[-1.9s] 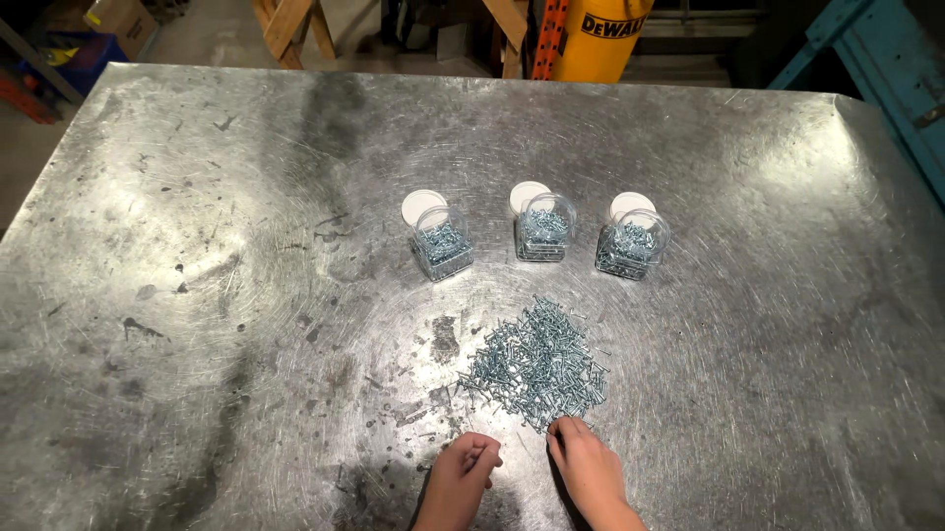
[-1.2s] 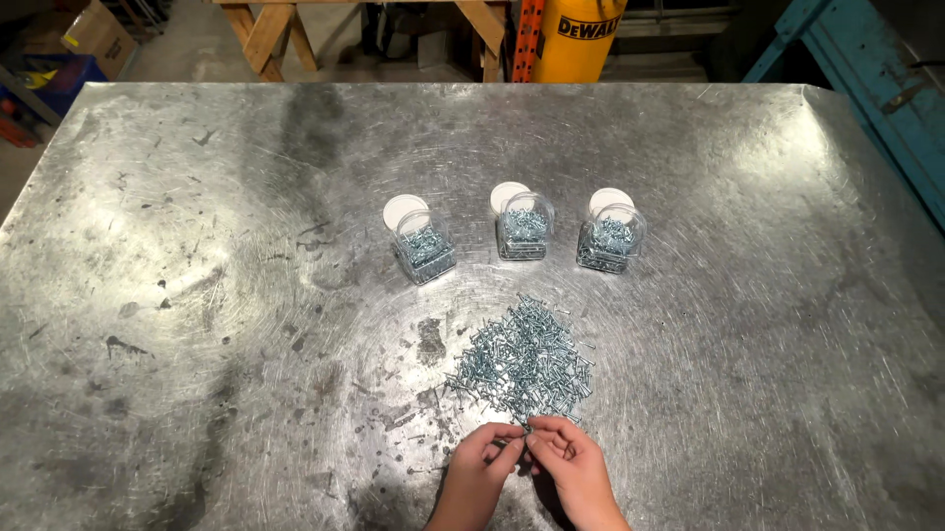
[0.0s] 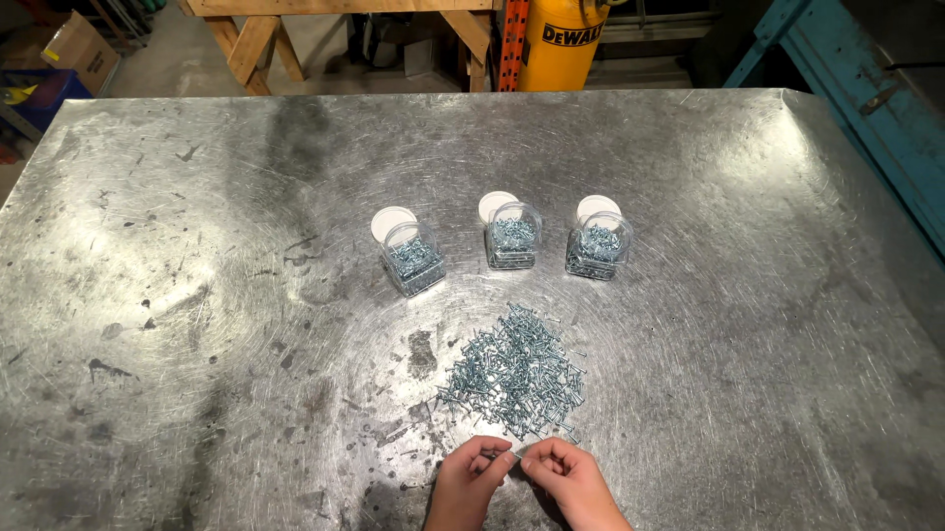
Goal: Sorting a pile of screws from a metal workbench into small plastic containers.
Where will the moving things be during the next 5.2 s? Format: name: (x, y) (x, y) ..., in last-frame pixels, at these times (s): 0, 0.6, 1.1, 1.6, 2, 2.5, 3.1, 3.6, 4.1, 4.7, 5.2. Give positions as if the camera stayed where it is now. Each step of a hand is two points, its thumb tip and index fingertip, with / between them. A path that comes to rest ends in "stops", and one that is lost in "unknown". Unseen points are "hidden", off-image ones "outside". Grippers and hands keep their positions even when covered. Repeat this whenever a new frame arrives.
small silver screw: (517, 454) (635, 269) (637, 244) hidden hidden hidden hidden hidden hidden hidden hidden
left hand: (511, 458)/(511, 452) (491, 456)/(482, 435) (483, 459)/(474, 440) (490, 459)/(488, 444) (490, 471)/(490, 457) (495, 466)/(497, 456) (505, 455)/(509, 454) (515, 458)/(516, 452) (514, 454)/(516, 455) (513, 470)/(509, 470) (396, 261)/(402, 267)
right hand: (522, 462)/(526, 466) (642, 270)/(639, 271) (644, 246)/(644, 242) (548, 444)/(553, 432) (534, 434)/(540, 429) (526, 446)/(523, 448) (522, 468)/(522, 458) (526, 459)/(522, 457) (533, 452)/(526, 459) (523, 455)/(522, 472) (530, 444)/(518, 439)

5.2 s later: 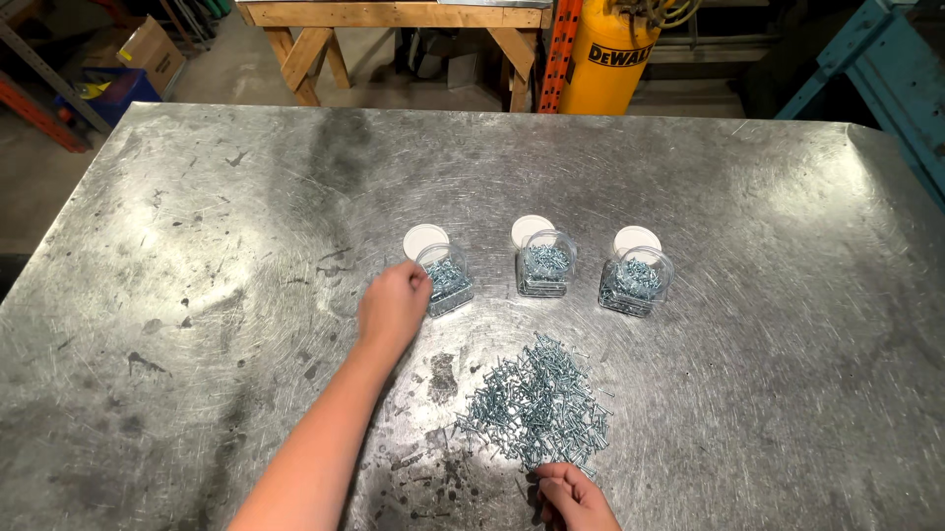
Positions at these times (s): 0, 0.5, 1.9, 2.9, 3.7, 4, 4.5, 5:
left hand: (422, 281)/(427, 288) (438, 268)/(448, 264) (490, 508)/(490, 520) (525, 497)/(526, 498) stops
right hand: (544, 481)/(532, 474) (558, 499)/(546, 489) (540, 484)/(547, 495) (539, 494)/(535, 485) (538, 493)/(537, 498) (540, 494)/(537, 490) (542, 492)/(536, 489) (541, 494)/(540, 501)

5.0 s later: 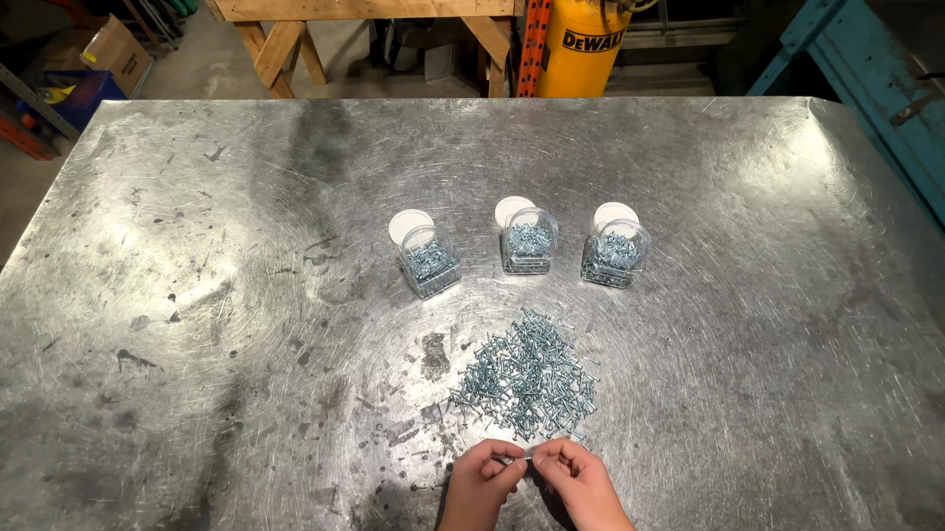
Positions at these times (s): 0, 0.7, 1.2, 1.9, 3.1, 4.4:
small silver screw: (529, 456) (577, 268) (549, 229) hidden hidden hidden
left hand: (521, 465)/(522, 461) (516, 469)/(511, 464) (504, 473)/(504, 473) (513, 479)/(509, 485) (534, 466)/(536, 463) (527, 455)/(531, 459)
right hand: (535, 459)/(534, 466) (580, 265)/(590, 279) (560, 226)/(562, 235) (563, 452)/(569, 443) (541, 467)/(537, 457) (542, 454)/(537, 458)

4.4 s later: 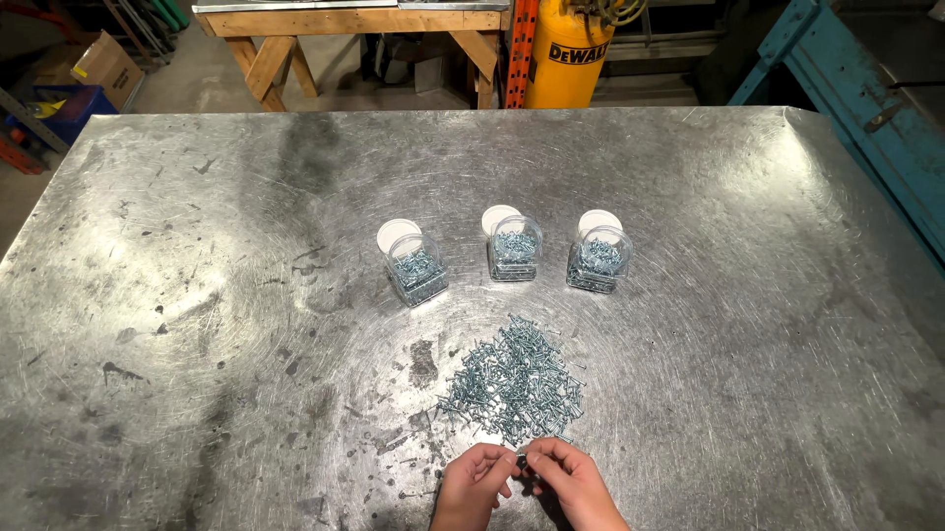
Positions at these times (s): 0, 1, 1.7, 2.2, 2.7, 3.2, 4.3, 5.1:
small silver screw: (521, 454) (581, 415) (609, 245) hidden hidden hidden hidden hidden
small silver screw: hidden hidden hidden hidden hidden (529, 436) (514, 463) (514, 461)
left hand: (512, 458)/(516, 462) (509, 456)/(513, 466) (492, 462)/(495, 469) (496, 462)/(497, 470) (507, 473)/(510, 484) (495, 481)/(500, 484) (505, 463)/(509, 462) (504, 462)/(510, 458)
right hand: (527, 457)/(523, 461) (591, 406)/(586, 403) (613, 243)/(614, 249) (606, 333)/(604, 331) (526, 442)/(534, 442) (540, 435)/(539, 447) (520, 467)/(518, 472) (521, 462)/(514, 466)

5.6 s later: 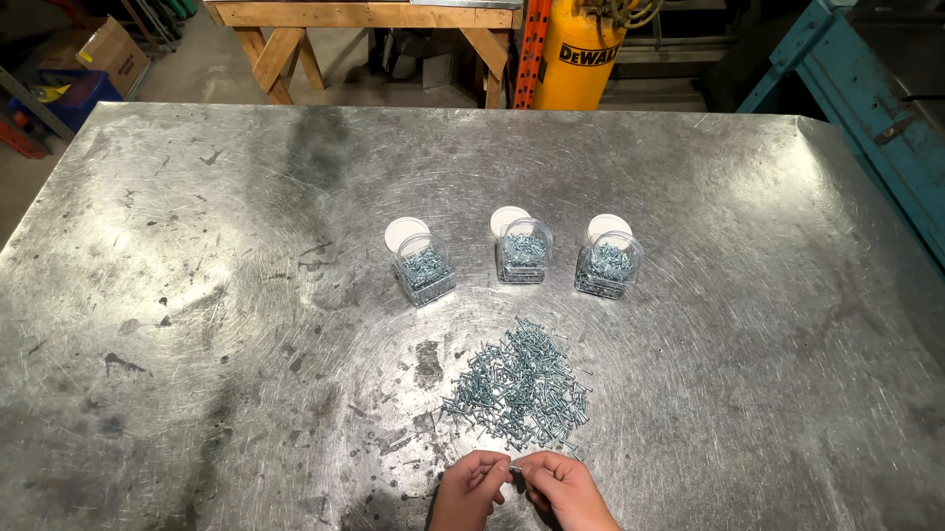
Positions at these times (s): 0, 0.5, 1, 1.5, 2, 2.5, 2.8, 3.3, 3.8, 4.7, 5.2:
small silver screw: hidden hidden hidden hidden hidden hidden hidden hidden (530, 418) (518, 448) (520, 448)
left hand: (506, 465)/(510, 466) (505, 461)/(510, 463) (459, 401)/(463, 405) (407, 259)/(416, 254) (416, 261)/(416, 259) (456, 454)/(454, 448) (474, 465)/(468, 459) (483, 461)/(478, 456) (486, 461)/(481, 457) (508, 456)/(512, 451) (510, 453)/(513, 453)

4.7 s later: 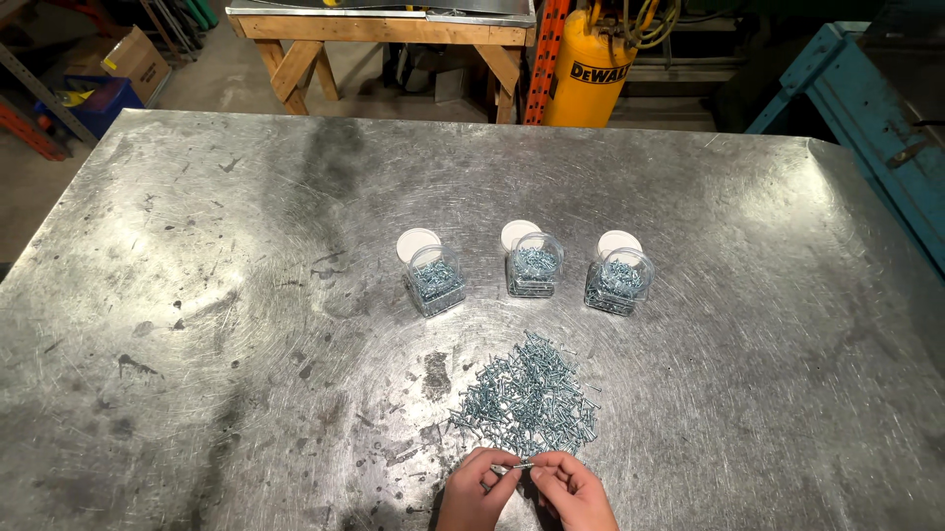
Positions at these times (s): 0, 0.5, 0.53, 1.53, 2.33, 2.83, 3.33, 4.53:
small silver screw: (524, 465) (526, 465) (526, 464) (503, 453) hidden hidden hidden hidden
left hand: (514, 472)/(518, 468) (516, 469)/(519, 469) (516, 469)/(520, 469) (495, 451)/(500, 453) (411, 271)/(420, 269) (427, 261)/(418, 260) (453, 473)/(447, 470) (529, 483)/(532, 481)
right hand: (534, 473)/(529, 468) (536, 469)/(530, 465) (536, 469)/(531, 467) (530, 473)/(522, 468) (544, 475)/(534, 472) (555, 482)/(552, 474) (529, 475)/(538, 466) (540, 471)/(534, 475)

